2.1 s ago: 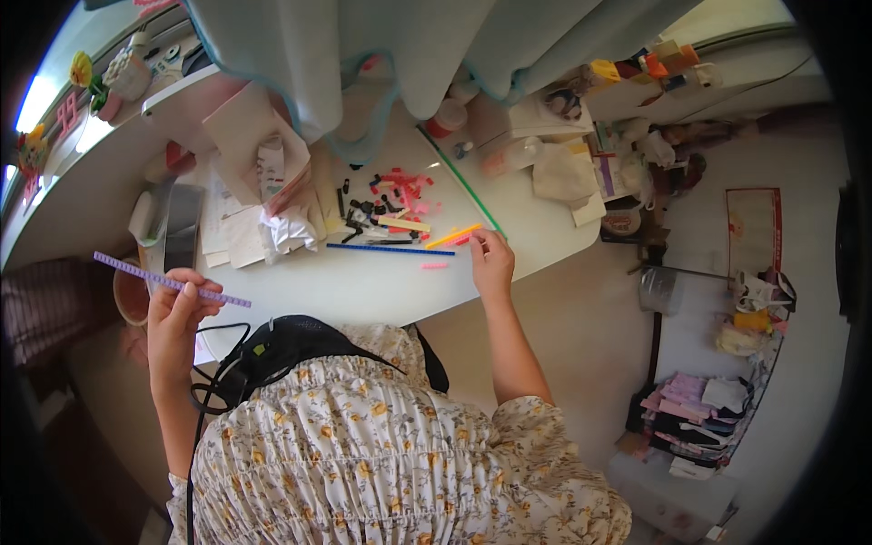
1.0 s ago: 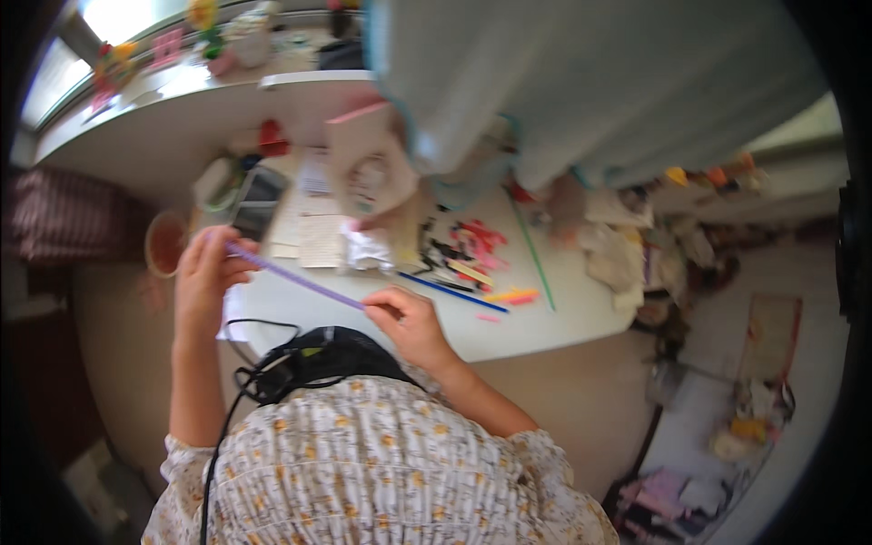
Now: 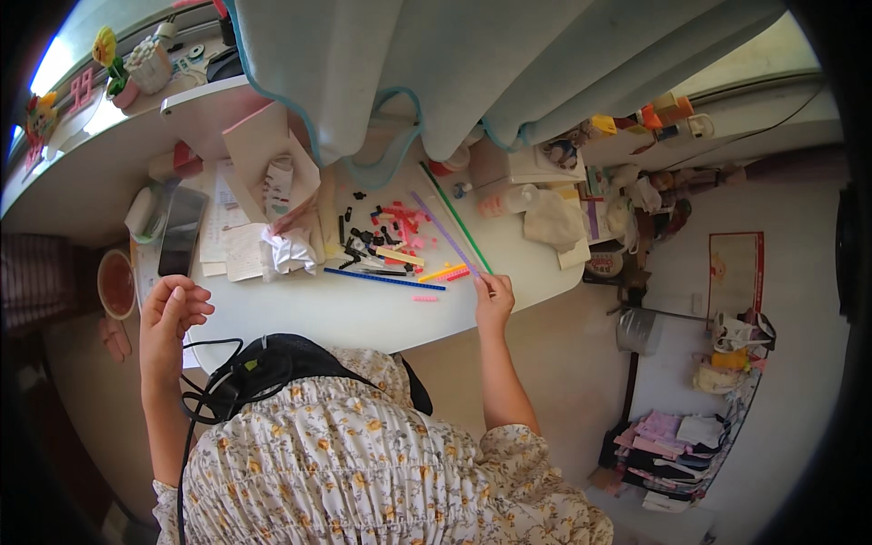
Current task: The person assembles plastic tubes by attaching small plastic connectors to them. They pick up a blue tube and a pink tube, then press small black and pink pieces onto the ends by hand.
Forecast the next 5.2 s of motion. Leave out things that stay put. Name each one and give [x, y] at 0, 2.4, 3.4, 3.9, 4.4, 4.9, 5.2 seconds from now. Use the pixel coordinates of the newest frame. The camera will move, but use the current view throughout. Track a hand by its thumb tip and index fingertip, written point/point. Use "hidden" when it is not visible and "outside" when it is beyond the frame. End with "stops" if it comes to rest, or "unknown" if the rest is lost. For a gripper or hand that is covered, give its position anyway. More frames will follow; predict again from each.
long purple plastic block stick: [446, 236] [448, 212] stops
yellow plastic block stick: [441, 272] [441, 272] [441, 272] [439, 267] [459, 236] [230, 306] [234, 300]
left hand: [179, 287]/[191, 285] [189, 290]/[201, 290] [187, 290]/[197, 288] [187, 292]/[199, 290] [184, 297]/[198, 295] [241, 311]/[254, 305] [229, 301]/[246, 293]
right hand: [477, 279]/[480, 274] [472, 253]/[477, 247] [474, 265]/[476, 257] [452, 267]/[451, 254] [460, 245]/[461, 238] [252, 310]/[244, 296] [262, 310]/[254, 289]

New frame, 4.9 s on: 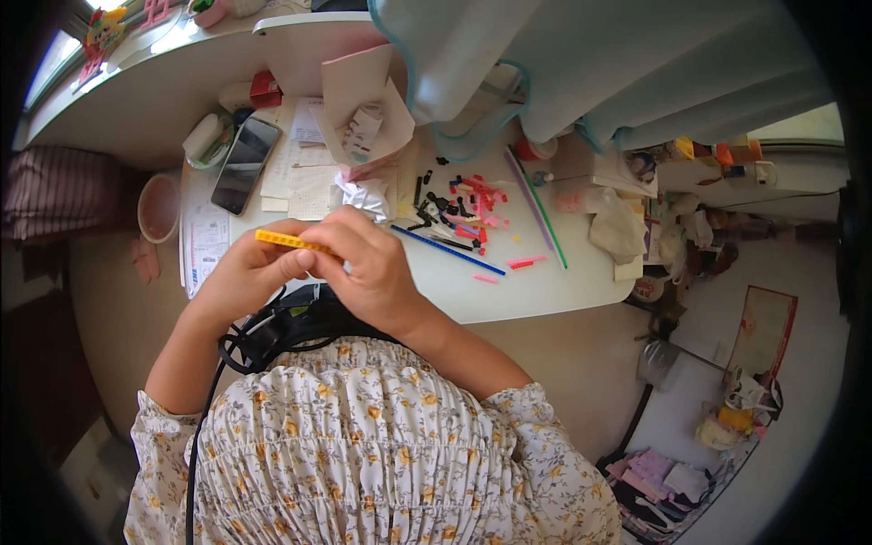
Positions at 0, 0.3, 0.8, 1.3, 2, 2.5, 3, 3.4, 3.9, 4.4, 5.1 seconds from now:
yellow plastic block stick: [297, 243] [305, 238] [282, 231] [238, 223] [237, 225] [247, 226] [244, 228] [249, 230] [253, 227] [255, 227] [260, 229]
small yellow connector piece: hidden hidden hidden hidden hidden [323, 244] [307, 249] [310, 251] [310, 248] [309, 253] [311, 257]
left hand: [309, 250]/[322, 247] [295, 237]/[314, 233] [295, 233]/[311, 237] [246, 213]/[258, 218] [262, 227]/[265, 224] [273, 242]/[274, 232] [274, 250]/[271, 237] [277, 249]/[278, 239] [279, 247]/[280, 237] [280, 247]/[282, 237] [286, 254]/[282, 239]
right hand: [320, 251]/[316, 235] [329, 254]/[325, 230] [334, 256]/[334, 249] [469, 225]/[469, 223] [519, 233]/[520, 230] [332, 245]/[322, 238] [316, 254]/[306, 244] [318, 252]/[310, 244] [316, 253]/[310, 244] [314, 254]/[310, 245] [316, 258]/[313, 252]

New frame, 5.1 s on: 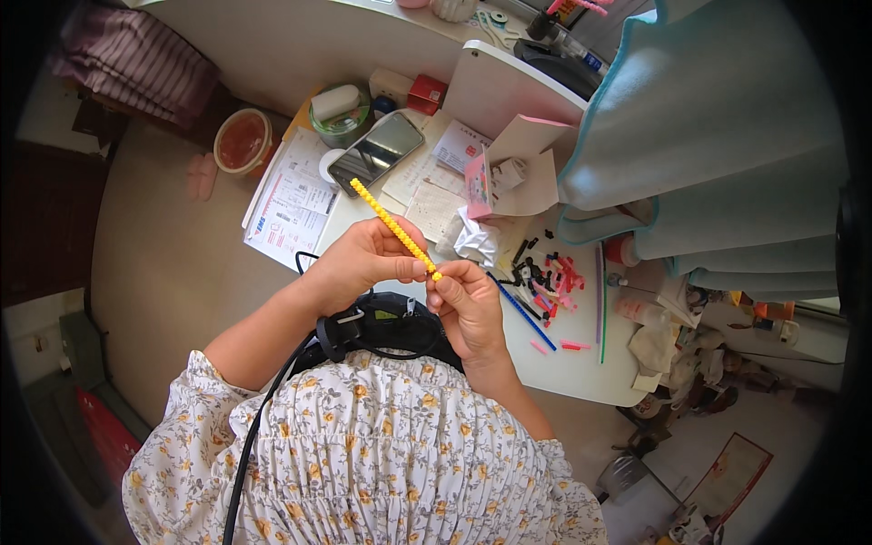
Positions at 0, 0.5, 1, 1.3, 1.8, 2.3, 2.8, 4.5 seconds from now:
left hand: [424, 266]/[422, 250] [425, 268]/[423, 254] [425, 269]/[423, 255] [425, 270]/[424, 254] [427, 278]/[426, 258] stops

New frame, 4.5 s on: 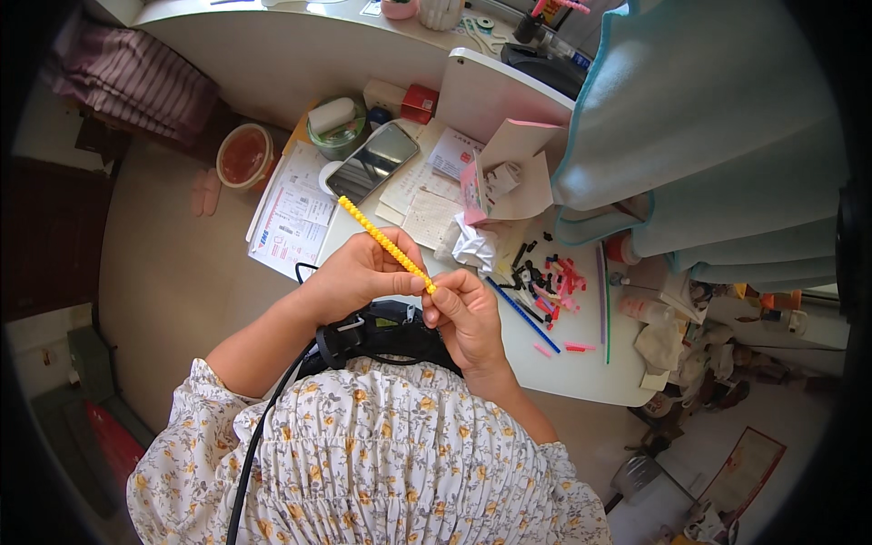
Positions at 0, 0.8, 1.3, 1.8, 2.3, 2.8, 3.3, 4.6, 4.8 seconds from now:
yellow plastic block stick: [387, 244] [380, 247] [374, 253] [370, 255] [372, 250] [373, 260] [382, 253] stops

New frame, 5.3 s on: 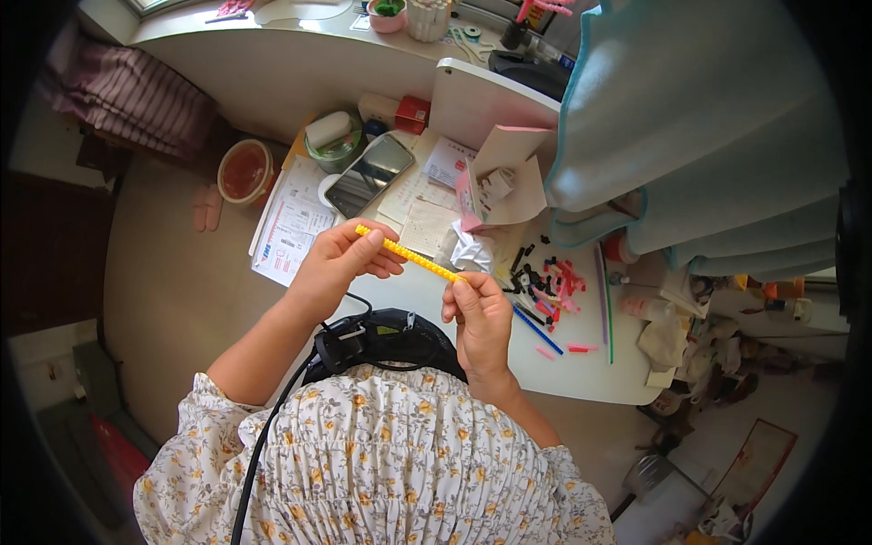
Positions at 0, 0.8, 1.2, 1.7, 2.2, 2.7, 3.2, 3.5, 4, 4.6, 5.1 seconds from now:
yellow plastic block stick: [409, 255] [419, 261] [410, 261] [413, 263] [418, 266] [426, 269] [428, 270] [440, 277] [460, 297] [603, 326] [597, 307]
left hand: [381, 237]/[392, 238] [366, 219]/[403, 242] [362, 225]/[396, 246] [363, 234]/[391, 247] [363, 236]/[389, 247] [375, 240]/[399, 251] [381, 251]/[396, 255] [380, 250]/[392, 253] [407, 261]/[413, 268] [394, 246]/[404, 251] [384, 247]/[394, 252]
right hand: [460, 283]/[454, 281] [478, 285]/[464, 287] [478, 284]/[463, 289] [487, 280]/[461, 284] [489, 281]/[455, 283] [473, 286]/[461, 293] [468, 288]/[456, 293] [463, 293]/[454, 294] [461, 324]/[468, 314] [593, 352]/[596, 348] [590, 334]/[597, 332]

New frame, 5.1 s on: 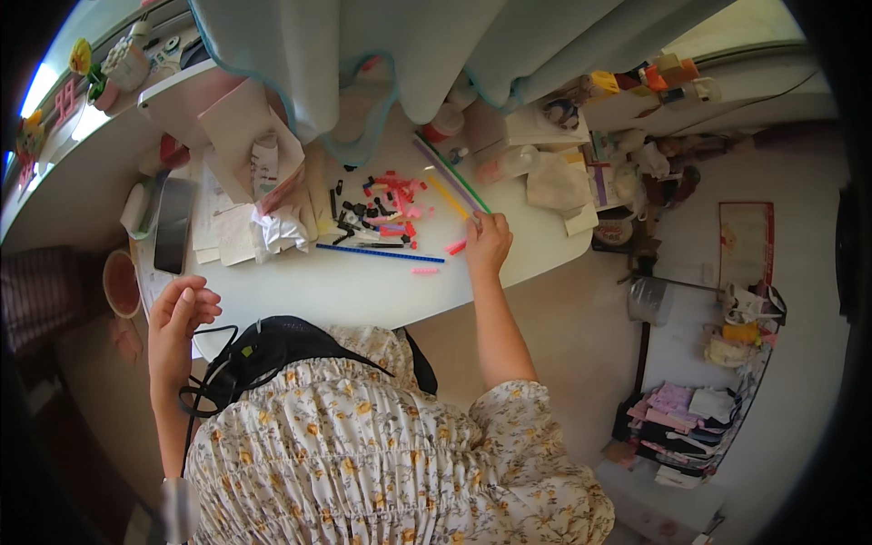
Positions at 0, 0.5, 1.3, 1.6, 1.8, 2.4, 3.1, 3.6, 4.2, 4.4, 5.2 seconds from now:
long blue plastic block stick: [380, 253] [380, 253] [289, 234] [201, 283] [205, 282] [187, 291] [180, 294] [165, 307] [180, 284] [184, 278] [209, 278]
left hand: [188, 289]/[203, 285] [184, 289]/[199, 283] [210, 299]/[225, 291] [194, 281]/[217, 277] [194, 283]/[213, 279] [234, 309]/[235, 293] [230, 306]/[231, 296] [229, 311]/[225, 308] [218, 284]/[241, 289] [186, 270]/[220, 282] [155, 269]/[165, 258]
right hand: [471, 224]/[476, 217] [437, 254]/[440, 244] [363, 267]/[368, 259] [273, 298]/[270, 278] [279, 293]/[276, 269] [259, 304]/[257, 289] [250, 307]/[247, 294] [250, 309]/[245, 305] [269, 294]/[262, 294] [275, 291]/[269, 291] [272, 303]/[269, 302]

